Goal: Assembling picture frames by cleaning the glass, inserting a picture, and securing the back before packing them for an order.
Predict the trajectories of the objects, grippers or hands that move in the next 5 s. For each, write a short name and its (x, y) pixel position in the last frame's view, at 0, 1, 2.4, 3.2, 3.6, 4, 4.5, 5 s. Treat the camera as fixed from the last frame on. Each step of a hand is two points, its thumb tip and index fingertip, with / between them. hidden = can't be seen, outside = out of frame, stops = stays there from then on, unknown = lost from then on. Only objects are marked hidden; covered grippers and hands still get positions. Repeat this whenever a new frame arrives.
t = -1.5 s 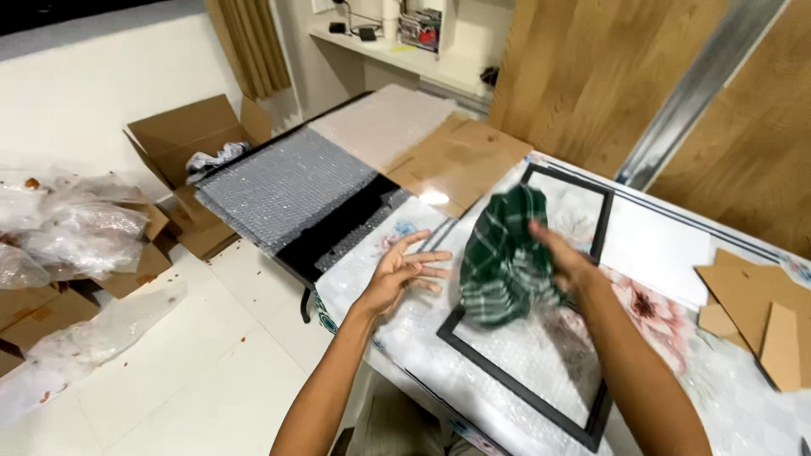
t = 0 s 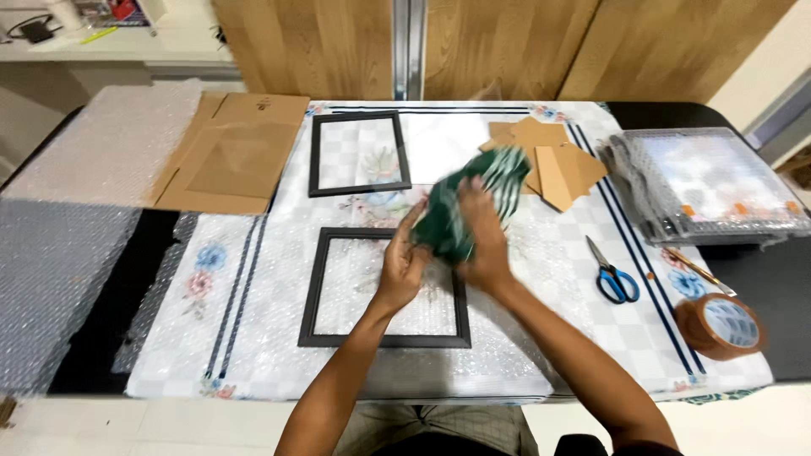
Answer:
green plaid cloth: (466, 203) (559, 237) stops
clear glass pane: (459, 184) (375, 274) (388, 279) (385, 279) (387, 281) stops
left hand: (424, 243)/(417, 200) (302, 265)/(301, 249) (322, 287)/(319, 279) (318, 291)/(316, 281) (322, 296)/(318, 287) (322, 296)/(319, 287) (326, 297)/(323, 290) (318, 289)/(322, 293)
right hand: (448, 259)/(457, 188) (447, 258)/(434, 245) (449, 253)/(449, 260) (449, 264)/(449, 261) (451, 263)/(450, 263) (450, 266)/(453, 258) stops

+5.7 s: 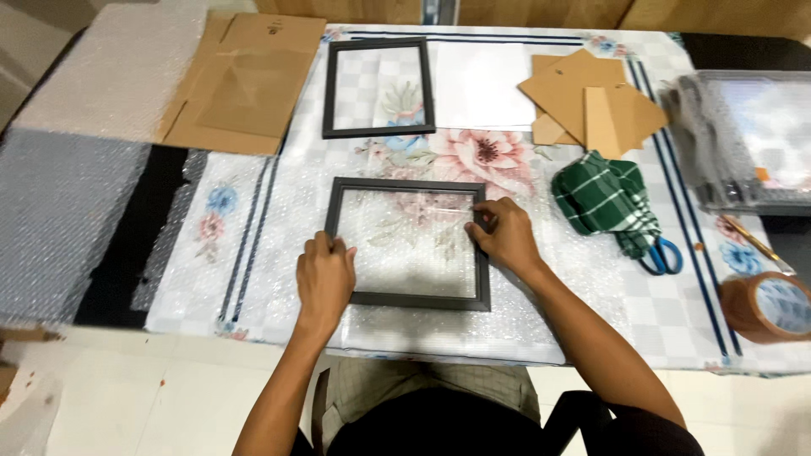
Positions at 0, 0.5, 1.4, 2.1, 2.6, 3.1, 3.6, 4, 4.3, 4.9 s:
green plaid cloth: (604, 199) (611, 197) (406, 202) (408, 247) (533, 131) (559, 155) (559, 155) (559, 155) (559, 155) (611, 146)
left hand: (353, 251)/(340, 246) (436, 228)/(435, 211) (320, 237)/(313, 202) (312, 233)/(311, 203) (336, 225)/(327, 204) (337, 227)/(333, 206) (323, 179)/(313, 163) (319, 176)/(308, 167) (326, 163)/(316, 151) (473, 137)/(484, 120)
right hand: (471, 228)/(474, 208) (567, 211)/(588, 162) (370, 215)/(349, 198) (370, 275)/(352, 252) (527, 143)/(538, 107) (479, 225)/(487, 212) (441, 176)/(444, 167) (364, 178)/(362, 173) (423, 159)/(425, 138) (539, 154)/(576, 104)

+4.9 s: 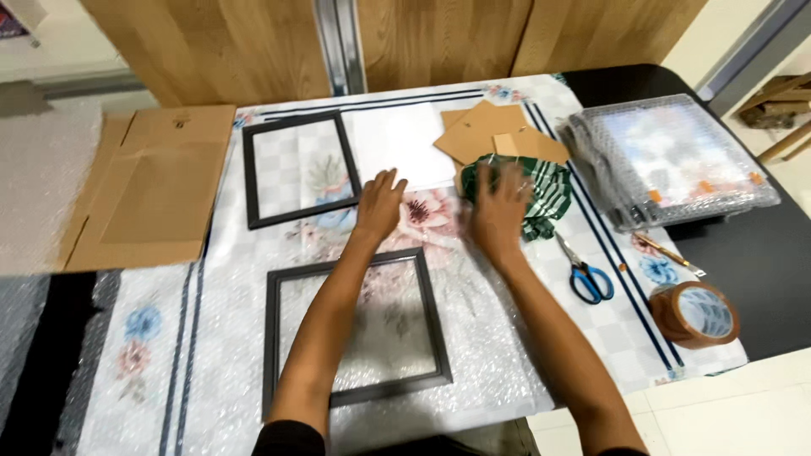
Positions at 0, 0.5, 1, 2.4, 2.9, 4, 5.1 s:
green plaid cloth: (522, 190) (516, 188) (516, 188) (516, 188) (516, 188) (303, 270) (339, 270)
white picture sheet: (400, 147) (410, 156) (425, 188) (357, 290) (342, 329) (337, 337) (337, 337)
left hand: (398, 199)/(405, 182) (403, 203)/(401, 194) (436, 235)/(442, 224) (274, 302)/(264, 275) (271, 333)/(268, 316) (269, 383)/(260, 359) (285, 342)/(273, 311)
right hand: (461, 209)/(482, 162) (453, 213)/(462, 188) (450, 215)/(450, 221) (429, 262)/(427, 236) (404, 298)/(397, 288) (295, 303)/(274, 281) (333, 292)/(323, 263)

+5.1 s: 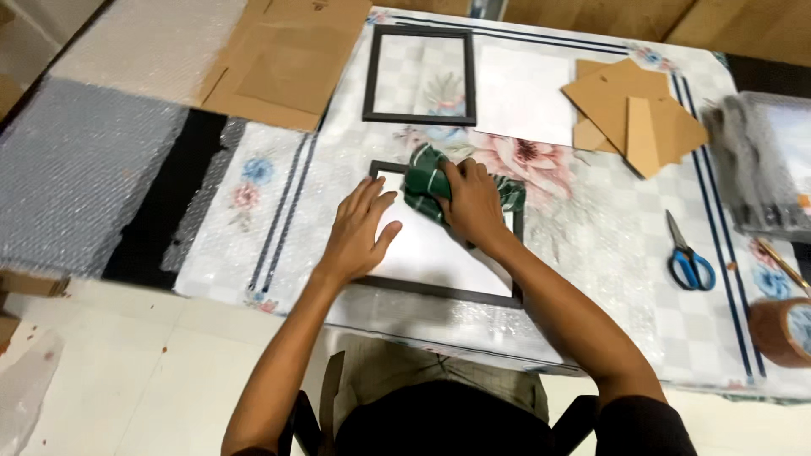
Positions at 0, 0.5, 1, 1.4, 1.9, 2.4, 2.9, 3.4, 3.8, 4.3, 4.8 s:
green plaid cloth: (446, 186) (522, 187) (463, 268) (458, 189) (398, 185) (367, 223) (503, 197) (497, 177) (483, 157) (604, 230) (604, 230)
left hand: (399, 222)/(394, 194) (409, 231)/(402, 206) (409, 228)/(405, 206) (400, 224)/(402, 203) (396, 228)/(377, 205) (306, 191)/(269, 177) (385, 215)/(382, 203) (388, 215)/(386, 204) (384, 214)/(380, 205) (612, 189)/(618, 175) (649, 205)/(667, 172)
right hand: (443, 200)/(445, 168) (522, 196)/(527, 177) (462, 269)/(455, 259) (458, 205)/(460, 175) (408, 187)/(399, 173) (376, 235)/(378, 218) (504, 213)/(505, 183) (503, 182)/(499, 159) (491, 162)/(484, 143) (658, 170)/(660, 172) (660, 163)/(662, 175)

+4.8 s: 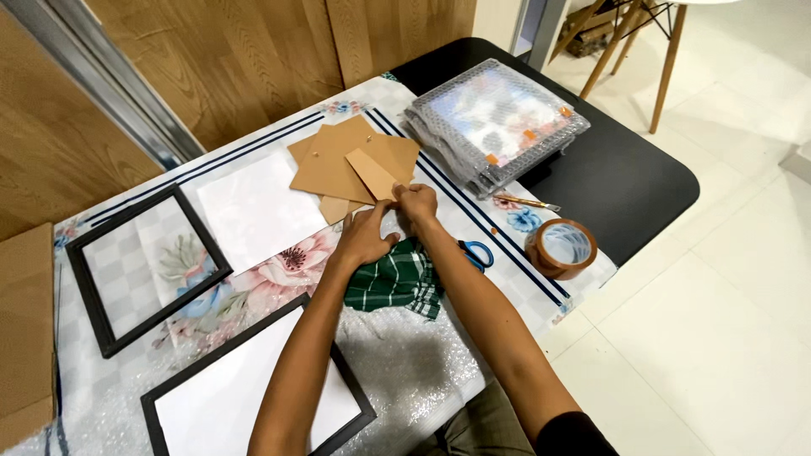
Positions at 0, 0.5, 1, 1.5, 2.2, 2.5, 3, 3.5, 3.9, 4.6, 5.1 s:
green plaid cloth: (394, 279) (394, 279) (394, 279) (394, 279) (394, 279) (394, 279) (394, 279) (310, 346) (261, 345) (170, 436) (284, 450)
brown backing board with stand: (354, 161) (330, 163) (226, 183) (225, 407) (232, 430) (232, 436) (244, 423) (237, 428) stops
left hand: (400, 236)/(392, 202) (283, 207)/(253, 198) (160, 271)/(147, 259) (102, 443)/(98, 429) (147, 443)/(144, 434) (148, 447)/(147, 435) (287, 344)/(284, 336) (257, 404)/(223, 382) (251, 426)/(209, 412) outside (192, 441)/(189, 443)
right hand: (394, 186)/(406, 189) (398, 194)/(397, 188) (321, 218)/(329, 201) (268, 366)/(274, 342) (274, 393)/(292, 348) (281, 402)/(282, 343) (318, 344)/(310, 313) (329, 362)/(273, 341) (265, 356)/(221, 339) (184, 439)/(128, 440) outside

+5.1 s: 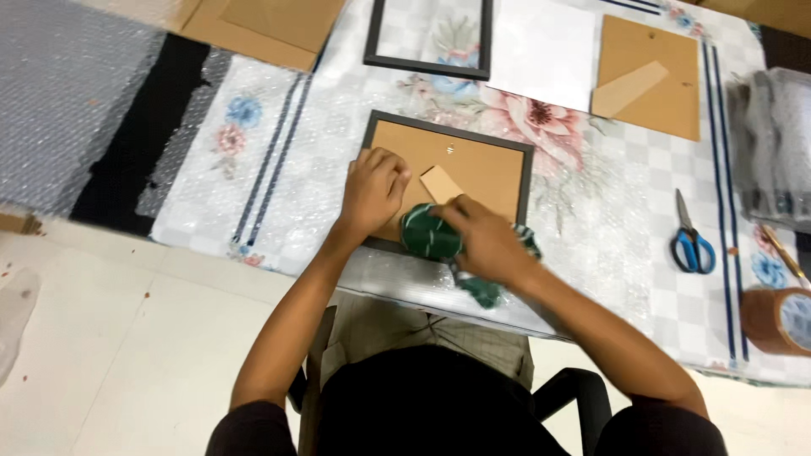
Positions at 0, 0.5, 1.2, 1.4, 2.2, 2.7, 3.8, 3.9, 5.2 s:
green plaid cloth: (450, 241) (505, 198) (442, 163) (405, 146) (603, 118) (542, 167) (595, 163) (595, 163) (398, 211)
left hand: (411, 173)/(403, 173) (419, 186)/(409, 180) (416, 186)/(410, 179) (417, 195)/(410, 180) (500, 170)/(494, 163) (492, 172)/(492, 170) (510, 192)/(509, 186) (509, 191)/(508, 186) (332, 169)/(340, 159)
right hand: (460, 255)/(431, 212) (517, 202)/(507, 161) (447, 164)/(435, 141) (405, 155)/(386, 123) (606, 142)/(612, 85) (544, 190)/(532, 150) (522, 203)/(526, 196) (518, 201)/(521, 197) (427, 229)/(387, 199)

